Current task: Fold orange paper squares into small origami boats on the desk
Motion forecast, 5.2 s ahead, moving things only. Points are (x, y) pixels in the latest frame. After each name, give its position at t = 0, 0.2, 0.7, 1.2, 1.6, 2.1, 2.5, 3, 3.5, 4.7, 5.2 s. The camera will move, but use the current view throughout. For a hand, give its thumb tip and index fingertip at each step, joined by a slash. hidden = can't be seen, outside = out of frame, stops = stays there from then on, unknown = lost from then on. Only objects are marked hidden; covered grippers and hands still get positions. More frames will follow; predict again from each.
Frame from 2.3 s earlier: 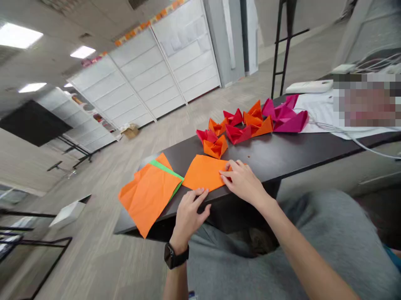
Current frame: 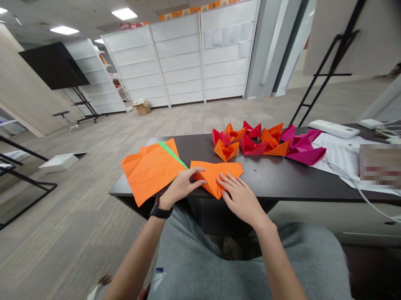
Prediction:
left hand: (205, 181)/(206, 172) (214, 173)/(215, 165) (212, 178)/(214, 171) (216, 174)/(217, 171) (215, 183)/(216, 181) (213, 189)/(217, 181) (213, 190)/(217, 182) (214, 204)/(220, 188) (211, 187)/(213, 178) (211, 187)/(212, 178) (212, 185)/(213, 173)
right hand: (225, 190)/(217, 180) (226, 191)/(219, 178) (219, 194)/(218, 180) (223, 194)/(219, 177) (224, 192)/(217, 180) (225, 193)/(218, 178) (224, 189)/(217, 178) (224, 190)/(216, 178) (223, 189)/(216, 178) (228, 181)/(217, 176) (230, 183)/(221, 175)

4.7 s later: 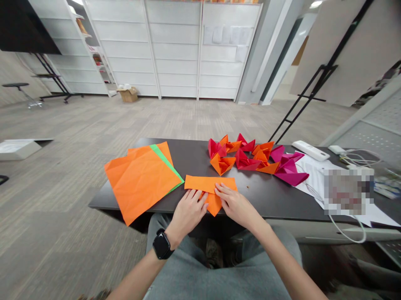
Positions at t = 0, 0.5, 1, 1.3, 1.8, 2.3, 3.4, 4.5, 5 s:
folded orange paper sheet: (211, 190) (212, 190) (221, 216) (217, 199) (217, 195) (216, 195) (220, 195) (217, 208) (215, 203)
left hand: (206, 204)/(208, 194) (208, 203)/(209, 189) (193, 210)/(197, 205) (199, 190)/(201, 188) (196, 202)/(199, 202) (193, 208)/(206, 201) (206, 201)/(207, 183) (202, 216)/(218, 210) (201, 218)/(215, 210)
right hand: (223, 199)/(213, 191) (225, 201)/(216, 191) (244, 215)/(238, 214) (238, 195)/(234, 190) (240, 204)/(234, 207) (236, 205)/(223, 196) (242, 207)/(240, 199) (241, 204)/(235, 203) (240, 201)/(233, 200)

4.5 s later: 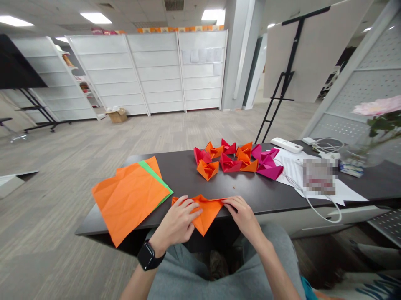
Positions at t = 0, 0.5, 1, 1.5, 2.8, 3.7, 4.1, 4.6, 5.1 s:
folded orange paper sheet: (205, 212) (203, 208) (198, 209) (199, 207) (202, 211) (202, 221) (202, 217) (205, 205) (204, 203)
left hand: (190, 222)/(205, 214) (191, 225)/(203, 215) (175, 218)/(180, 207) (184, 223)/(190, 210) (179, 216)/(180, 219) (178, 230)/(187, 222) (175, 223)/(184, 216) (186, 200)/(180, 191) (184, 201)/(185, 201)
right hand: (227, 204)/(221, 204) (226, 201)/(219, 202) (222, 216)/(216, 207) (221, 217)/(204, 203) (221, 222)/(203, 213) (227, 223)/(215, 218) (231, 219)/(216, 216) (221, 198)/(223, 191) (224, 199)/(221, 195)

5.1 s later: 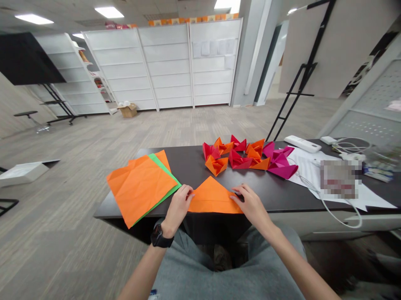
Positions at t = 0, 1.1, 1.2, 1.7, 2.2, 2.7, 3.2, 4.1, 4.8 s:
left hand: (193, 194)/(194, 194) (191, 192)/(186, 188) (191, 192)/(186, 187) (189, 191)/(190, 188) (190, 194)/(196, 195) (194, 216)/(196, 201) (192, 211)/(195, 203) (192, 214)/(194, 207) (191, 206)/(193, 200)
right hand: (233, 195)/(230, 191) (229, 192)/(232, 186) (229, 193)/(231, 189) (233, 192)/(231, 188) (234, 194)/(226, 194) (239, 208)/(232, 203) (239, 212)/(233, 204) (239, 212)/(241, 211) (241, 209)/(239, 209)

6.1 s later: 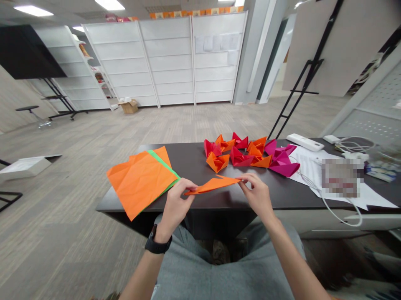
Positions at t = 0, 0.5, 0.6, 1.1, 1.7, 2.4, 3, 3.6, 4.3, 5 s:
folded orange paper sheet: (214, 184) (220, 206) (218, 205) (224, 213) (223, 208) (220, 204) (217, 191) (214, 203) (216, 194) (215, 197)
left hand: (194, 192)/(197, 190) (223, 239)/(230, 234) (224, 237)/(231, 231) (223, 254)/(223, 216) (199, 210)/(207, 203) (194, 199)/(205, 199) (200, 195)/(198, 183) (187, 202)/(200, 202) (203, 218)/(210, 208) (202, 183)/(198, 172)
right hand: (239, 181)/(236, 181) (234, 181)/(224, 178) (241, 183)/(231, 178) (235, 222)/(224, 205) (237, 236)/(231, 211) (238, 218)/(237, 207) (243, 198)/(242, 196) (247, 207)/(228, 199) (219, 227)/(209, 210) (221, 220)/(233, 223)

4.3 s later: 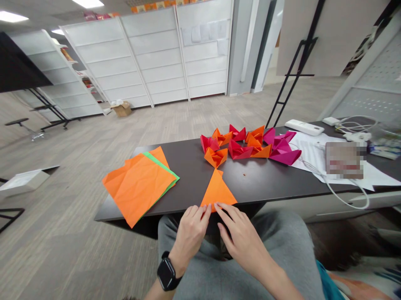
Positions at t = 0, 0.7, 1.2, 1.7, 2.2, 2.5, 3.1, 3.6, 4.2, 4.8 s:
folded orange paper sheet: (217, 192) (216, 194) (216, 189) (210, 182) (212, 173) (212, 176) (212, 170) (210, 173) (210, 179) (213, 176)
left hand: (206, 218)/(212, 206) (202, 181)/(197, 170) (196, 186)/(190, 174) (192, 184)/(187, 177) (191, 183)/(183, 175) (195, 186)/(188, 180) (188, 181)/(188, 179) (189, 183)/(190, 180) (192, 183)/(186, 183) (192, 183)/(188, 183)
right hand: (222, 227)/(211, 209) (225, 218)/(237, 220) (232, 203)/(235, 189) (228, 191)/(228, 185) (234, 178)/(238, 174) (236, 176)/(238, 175) (236, 177)/(239, 177) (236, 180)/(231, 180) stops

